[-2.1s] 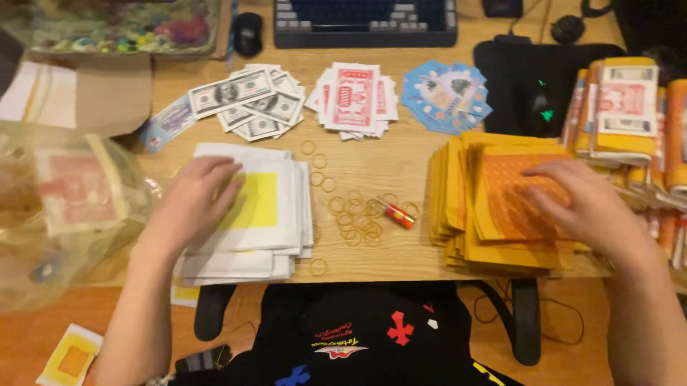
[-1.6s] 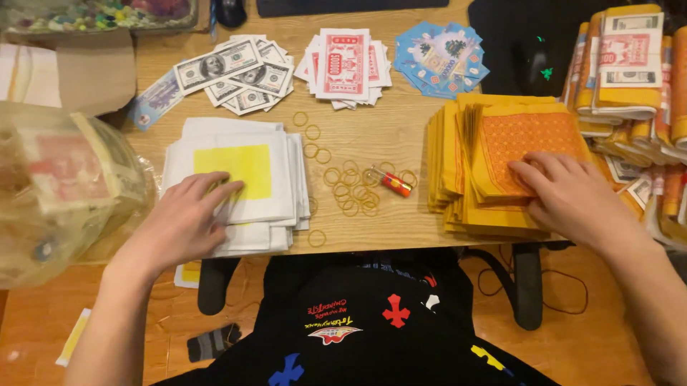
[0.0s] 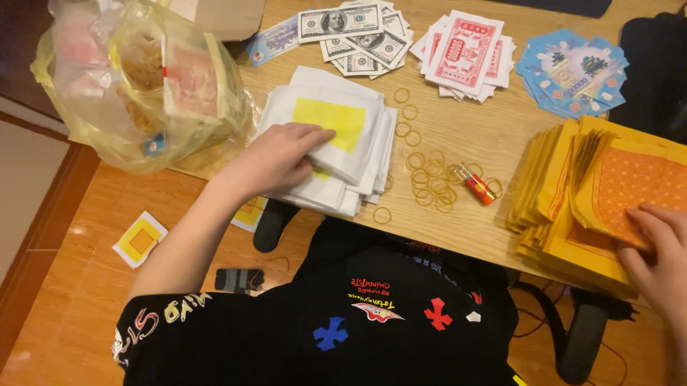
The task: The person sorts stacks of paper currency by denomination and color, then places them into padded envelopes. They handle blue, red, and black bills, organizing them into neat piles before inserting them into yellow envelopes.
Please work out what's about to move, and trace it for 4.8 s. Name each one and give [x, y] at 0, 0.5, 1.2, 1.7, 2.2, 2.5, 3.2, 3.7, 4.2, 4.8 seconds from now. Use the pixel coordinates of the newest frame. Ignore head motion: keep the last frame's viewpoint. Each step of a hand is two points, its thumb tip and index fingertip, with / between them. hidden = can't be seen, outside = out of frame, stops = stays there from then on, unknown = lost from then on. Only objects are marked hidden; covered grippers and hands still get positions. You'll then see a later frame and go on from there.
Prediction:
white paper sheets with yellow square: [328, 124] [326, 124] [617, 199] [583, 182] [578, 191] [555, 216] [565, 263] [605, 187] [568, 204] [530, 222]
yellow paper sheets with orange pattern: [640, 193] [648, 194] outside outside outside [652, 145] [598, 243] [629, 114] [606, 239] [498, 205]
left hand: [301, 161]/[332, 134] [314, 150]/[334, 133] [598, 138]/[570, 155] [581, 138]/[567, 138] [573, 154]/[539, 72] [574, 164]/[570, 157] [585, 243]/[632, 234] [498, 175]/[509, 152] [454, 217]/[505, 212] [499, 185]/[512, 184]
right hand: [624, 239]/[632, 210] [632, 238]/[622, 205] outside outside [665, 203]/outside [638, 213]/[674, 179] [585, 258]/[559, 224] [681, 199]/[669, 184] outside/[664, 212] [625, 58]/[597, 60]

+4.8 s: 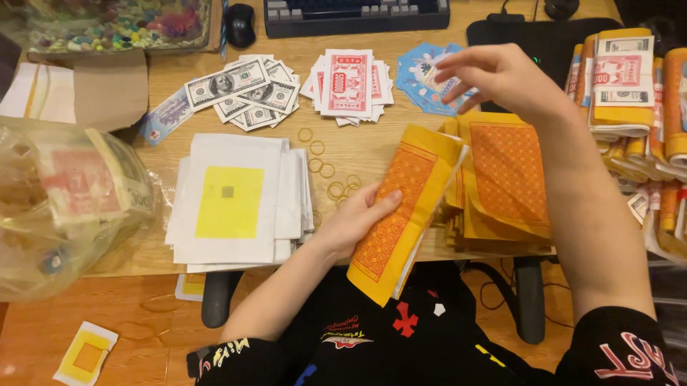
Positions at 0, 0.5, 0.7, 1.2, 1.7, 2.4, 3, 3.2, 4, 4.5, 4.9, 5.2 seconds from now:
white paper sheets with yellow square: [432, 221] [353, 185] [354, 183] [358, 183] [360, 191] [367, 181] [370, 181] [370, 185] [381, 197] hidden hidden hidden
yellow paper sheets with orange pattern: [406, 212] [324, 176] [328, 176] [334, 178] [338, 186] [344, 185] [346, 183] [346, 187] [356, 190] [391, 202] [394, 210] [390, 205]
blue banknotes: [432, 77] [432, 77] [426, 65] [424, 68] [422, 67] [431, 22] [429, 57] [430, 47] [422, 71] [380, 156] [361, 152] [359, 149]
left hand: [398, 196]/[411, 190] [315, 157]/[323, 147] [318, 156]/[327, 148] [327, 158]/[336, 151] [331, 165]/[340, 154] [338, 165]/[348, 158] [339, 161]/[349, 156] [339, 160]/[350, 158] [349, 164]/[356, 159] [389, 167]/[393, 157] [391, 163]/[400, 156] [390, 164]/[393, 154]
right hand: [451, 68]/[436, 72] [450, 68]/[438, 60] [453, 79]/[428, 65] [447, 86]/[439, 70] [441, 90]/[423, 62] [441, 53]/[453, 46] [439, 68]/[446, 53] [431, 60]/[440, 45] [430, 85]/[414, 56] [373, 161]/[359, 133] [385, 153]/[367, 108] [393, 120]/[381, 109]

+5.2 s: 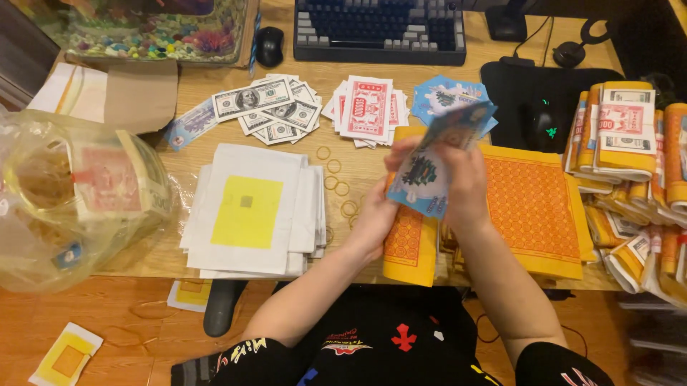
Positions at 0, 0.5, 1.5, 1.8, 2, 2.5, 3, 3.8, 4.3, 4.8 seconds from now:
yellow paper sheets with orange pattern: [410, 223] [382, 176] [432, 146] [437, 146] [434, 150] [390, 138] [279, 146] [278, 154] [281, 156] [288, 154]
blue banknotes: [438, 161] [388, 178] [445, 170] [450, 169] [450, 166] [402, 155] [283, 153] [283, 157] [285, 158] [292, 155]
black and white dollar bill: [251, 100] [251, 100] [250, 94] [261, 93] [267, 84] [358, 138] hidden hidden hidden hidden
left hand: [414, 184]/[417, 175] [361, 156]/[370, 154] [270, 108]/[274, 83] [257, 96]/[265, 87] [254, 87]/[254, 81] [360, 139]/[373, 127] [284, 155]/[277, 140] [279, 160]/[276, 143] [281, 162]/[281, 148] [289, 159]/[287, 146]
right hand: [428, 142]/[416, 131] [388, 166]/[403, 133] [437, 168]/[444, 153] [443, 167]/[453, 146] [443, 164]/[448, 144] [399, 153]/[421, 117] [394, 78]/[393, 62] [367, 107]/[394, 92] [359, 114]/[384, 94] [368, 82]/[366, 79]

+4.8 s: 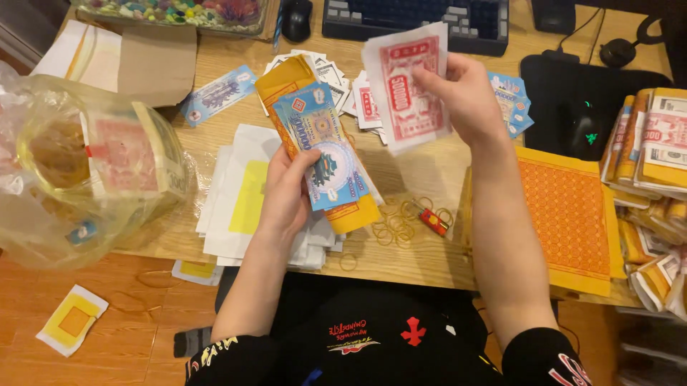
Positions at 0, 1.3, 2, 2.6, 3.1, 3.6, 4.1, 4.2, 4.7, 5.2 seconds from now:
yellow paper sheets with orange pattern: [317, 145] [361, 174] [392, 172] [397, 190] [398, 184] [391, 181] [392, 174] [391, 175] [414, 183] [365, 173]
blue banknotes: [321, 147] [358, 135] [393, 181] [399, 193] [390, 156] [383, 150] [392, 161] [391, 161] [411, 199] [367, 182]
red and white banknotes: [409, 88] [418, 178] [491, 188] [489, 193] [469, 175] [437, 173] [431, 186] [428, 184] [420, 216] [379, 187]
left hand: [318, 152]/[316, 135] [363, 165]/[365, 152] [387, 169]/[390, 158] [394, 174]/[399, 163] [396, 168]/[392, 154] [394, 171]/[383, 157] [393, 183]/[378, 157] [395, 182]/[381, 158] [397, 205]/[390, 168] [358, 171]/[340, 135]
right hand: [413, 73]/[411, 69] [492, 216]/[531, 148] [488, 191]/[497, 167] [462, 195]/[477, 166] [461, 181]/[538, 156] [447, 191]/[538, 165] [388, 232]/[421, 163] [388, 227]/[419, 155] [418, 188]/[434, 173] [409, 201]/[414, 168]

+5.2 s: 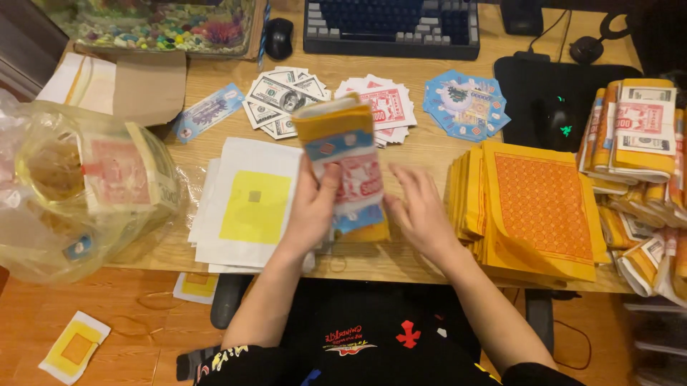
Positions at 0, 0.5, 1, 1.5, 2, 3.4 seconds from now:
white paper sheets with yellow square: hidden hidden hidden hidden [412, 157] [464, 122]
yellow paper sheets with orange pattern: [343, 172] [320, 164] [391, 212] [370, 198] [405, 193] [438, 179]
blue banknotes: [346, 180] [322, 169] [389, 218] [372, 206] [402, 207] [430, 197]
red and white banknotes: [350, 179] [329, 168] [391, 221] [379, 208] [404, 210] [429, 203]
rubber band: hidden [392, 208] [426, 207] [424, 214] [428, 196] [457, 194]
left hand: [336, 170]/[318, 137] [298, 152]/[304, 130] [377, 202]/[388, 183] [357, 180]/[371, 166] [395, 200]/[392, 183] [424, 189]/[421, 148]
right hand: [388, 197]/[390, 165] [390, 205]/[392, 202] [405, 196]/[401, 183] [443, 197]/[426, 171] [409, 207]/[419, 185] [440, 192]/[456, 181]

